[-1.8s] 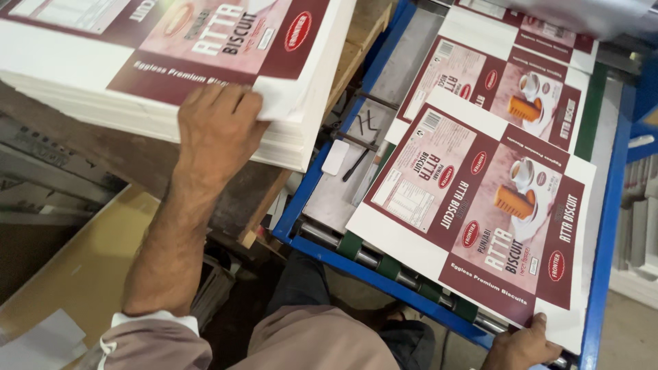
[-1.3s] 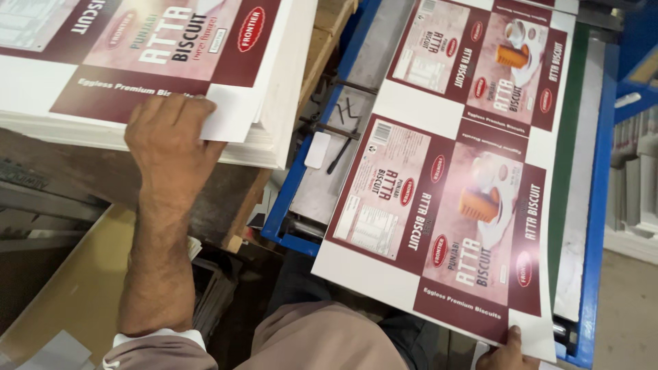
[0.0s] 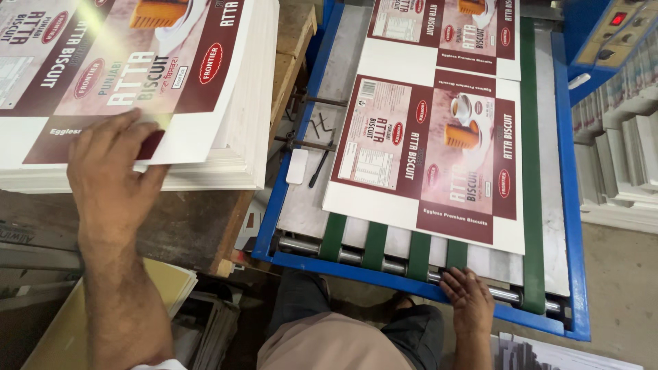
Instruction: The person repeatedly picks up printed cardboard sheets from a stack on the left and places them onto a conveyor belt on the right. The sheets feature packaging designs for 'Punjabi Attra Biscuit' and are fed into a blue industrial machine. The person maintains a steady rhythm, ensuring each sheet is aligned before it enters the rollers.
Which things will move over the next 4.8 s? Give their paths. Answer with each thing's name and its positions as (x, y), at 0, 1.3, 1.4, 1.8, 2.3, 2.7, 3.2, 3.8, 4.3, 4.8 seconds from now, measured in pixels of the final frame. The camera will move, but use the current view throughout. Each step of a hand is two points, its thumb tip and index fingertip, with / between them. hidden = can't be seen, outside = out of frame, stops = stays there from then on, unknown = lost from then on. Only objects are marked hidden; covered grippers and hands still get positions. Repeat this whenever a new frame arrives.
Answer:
printed biscuit carton sheet: (113, 62) (386, 140) (417, 152) (427, 198) (418, 186) (420, 165) (429, 127) stops
printed biscuit carton sheet: hidden (134, 62) (134, 62) (121, 69) (116, 75) (111, 74) (119, 70) (131, 67) (174, 126) (387, 139)
left hand: (173, 160)/(157, 135) (274, 309)/(270, 267) (244, 223)/(224, 173) (194, 148)/(181, 125) (192, 151)/(182, 132) (198, 153)/(184, 133) (193, 159)/(183, 133) (156, 124)/(149, 110) (324, 258)/(331, 219) (287, 331)/(294, 300)
right hand: (473, 275)/(465, 268) (476, 232)/(483, 225) (496, 242)/(502, 236) (514, 298)/(524, 296) (505, 278)/(513, 274) (500, 242)/(503, 240) (474, 257)/(466, 251) (462, 263)/(453, 257) (349, 240)/(343, 214) (487, 239)/(496, 231)

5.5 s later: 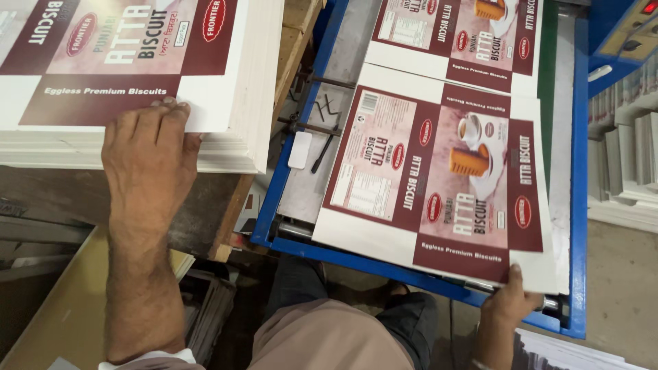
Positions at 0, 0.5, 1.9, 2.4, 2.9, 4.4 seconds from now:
printed biscuit carton sheet: (437, 175) (437, 145) (458, 19) stops
printed biscuit carton sheet: (113, 51) (120, 46) (221, 101) (415, 140) (427, 186) outside
left hand: (196, 132)/(182, 112) (195, 138)/(183, 119) (333, 248)/(339, 210) (223, 181)/(200, 135) (191, 133)/(180, 110) (164, 119)/(162, 102)
right hand: (518, 268)/(527, 268) (494, 238)/(490, 235) (367, 219)/(356, 192) (502, 246)/(511, 241) (512, 283)/(521, 283) (442, 223)/(432, 210)

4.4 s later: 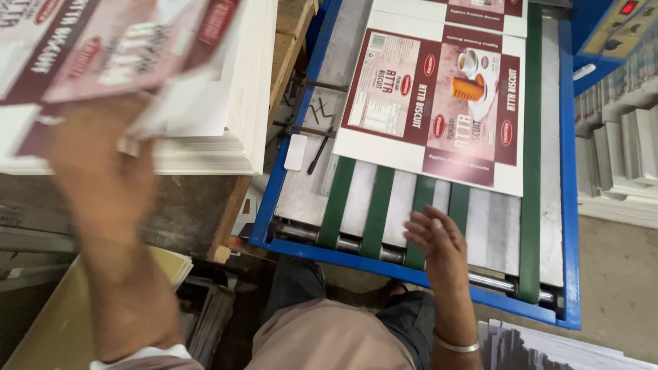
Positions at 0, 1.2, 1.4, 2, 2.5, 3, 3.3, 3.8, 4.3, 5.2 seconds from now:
printed biscuit carton sheet: (103, 57) (420, 195) (416, 186) (435, 111) (476, 36) stops
printed biscuit carton sheet: hidden (119, 55) (121, 51) (153, 30) (179, 36) (164, 7) (217, 18) (377, 115) (429, 171) (434, 148)
printed biscuit carton sheet: hidden hidden hidden hidden hidden hidden hidden (99, 22) (107, 43) (130, 32)
left hand: (153, 128)/(150, 111) (182, 132)/(182, 111) (187, 133)/(181, 111) (166, 160)/(167, 138) (157, 205)/(147, 169) (153, 119)/(146, 93) (275, 161)/(275, 126) (263, 203)/(243, 161) (198, 123)/(185, 96) (195, 115)/(186, 95)
right hand: (434, 224)/(424, 210) (507, 303)/(517, 292) (502, 304)/(513, 293) (503, 242)/(507, 241) (469, 254)/(467, 250) (441, 224)/(440, 216) (383, 200)/(369, 179) (482, 200)/(492, 192) (516, 256)/(525, 249) (511, 224)/(514, 224)

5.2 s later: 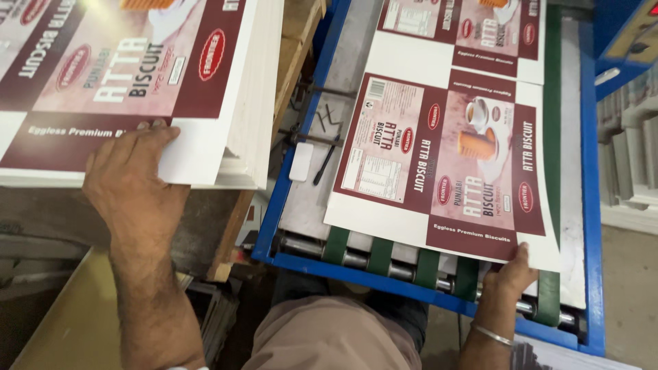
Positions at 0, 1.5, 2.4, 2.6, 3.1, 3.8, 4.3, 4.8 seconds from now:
printed biscuit carton sheet: (442, 164) (466, 10) stops
printed biscuit carton sheet: (108, 72) (189, 92) (451, 189) (444, 193) (449, 162) (443, 100) stops
printed biscuit carton sheet: hidden hidden (102, 68) (100, 69) (101, 66) (102, 63) (137, 91) (310, 139)
left hand: (183, 151)/(171, 133) (314, 221)/(319, 177) (189, 157)/(154, 123) (186, 157)/(151, 125) (195, 154)/(161, 134) (151, 151)/(139, 117) (266, 193)/(264, 158) (315, 360)/(316, 301)
right hand: (526, 243)/(528, 242) (374, 225)/(357, 190) (547, 290)/(554, 284) (544, 296)/(547, 288) (525, 242)/(526, 239) (484, 250)/(475, 243) (410, 230)/(395, 207) (482, 212)/(483, 196)

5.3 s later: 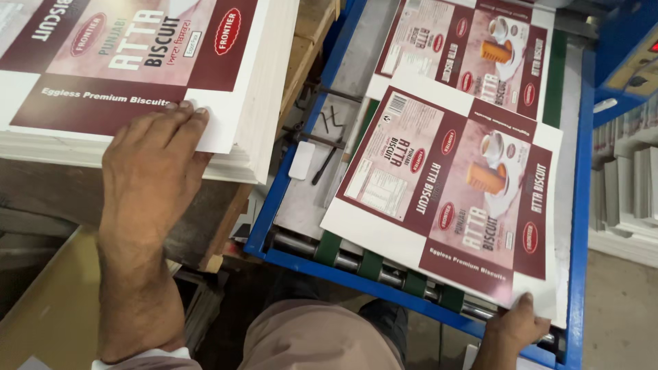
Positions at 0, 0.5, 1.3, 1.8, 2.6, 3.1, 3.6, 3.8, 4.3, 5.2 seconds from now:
printed biscuit carton sheet: (447, 190) (468, 195) (498, 31) stops
printed biscuit carton sheet: (123, 57) (142, 53) (129, 52) (116, 43) (391, 138) (446, 206) (451, 196) (455, 173) (499, 42) (499, 42)
printed biscuit carton sheet: hidden hidden hidden hidden (126, 47) (132, 49) (134, 54) (133, 52) (140, 43) (218, 96)
left hand: (205, 150)/(205, 111) (200, 149)/(201, 122) (191, 161)/(194, 122) (164, 99)/(163, 73) (250, 208)/(238, 171) (200, 143)/(205, 118) (195, 150)/(203, 124) (199, 151)/(206, 124) (195, 155)/(196, 118) (354, 262)/(368, 215)
right hand: (529, 296)/(533, 295) (528, 310)/(534, 304) (496, 276)/(491, 270) (466, 250)/(459, 238) (499, 249)/(505, 238) (528, 324)/(534, 311) (537, 301)/(543, 300) (526, 279)/(527, 280) (481, 271)/(473, 265) (393, 249)/(382, 216)

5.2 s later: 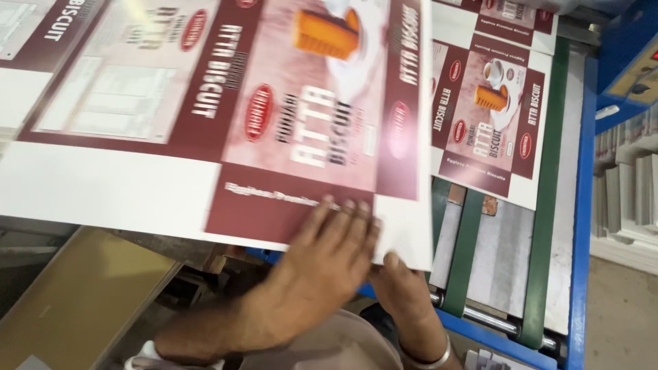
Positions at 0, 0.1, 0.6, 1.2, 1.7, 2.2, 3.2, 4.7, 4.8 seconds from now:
printed biscuit carton sheet: (221, 92) (231, 96) (431, 158) (441, 205) (455, 175) (489, 39) stops
printed biscuit carton sheet: (31, 36) (31, 36) (129, 50) (136, 49) (139, 42) (153, 32) (294, 119) (445, 176) (445, 170)
printed biscuit carton sheet: hidden hidden hidden hidden hidden hidden (64, 33) (146, 41) (144, 45)
left hand: (355, 262)/(369, 215) (369, 285)/(373, 228) (226, 152)/(216, 107) (201, 139)/(205, 114) (196, 146)/(207, 120) (171, 129)/(171, 91) (328, 319)/(326, 255) (197, 137)/(191, 111) (199, 139)/(191, 112)
right hand: (394, 249)/(383, 216) (405, 232)/(398, 210) (518, 264)/(530, 259) (515, 320)/(523, 312) (513, 272)/(516, 272) (487, 275)/(479, 268) (441, 215)/(446, 200) (497, 272)/(497, 267) (488, 269)/(485, 265)

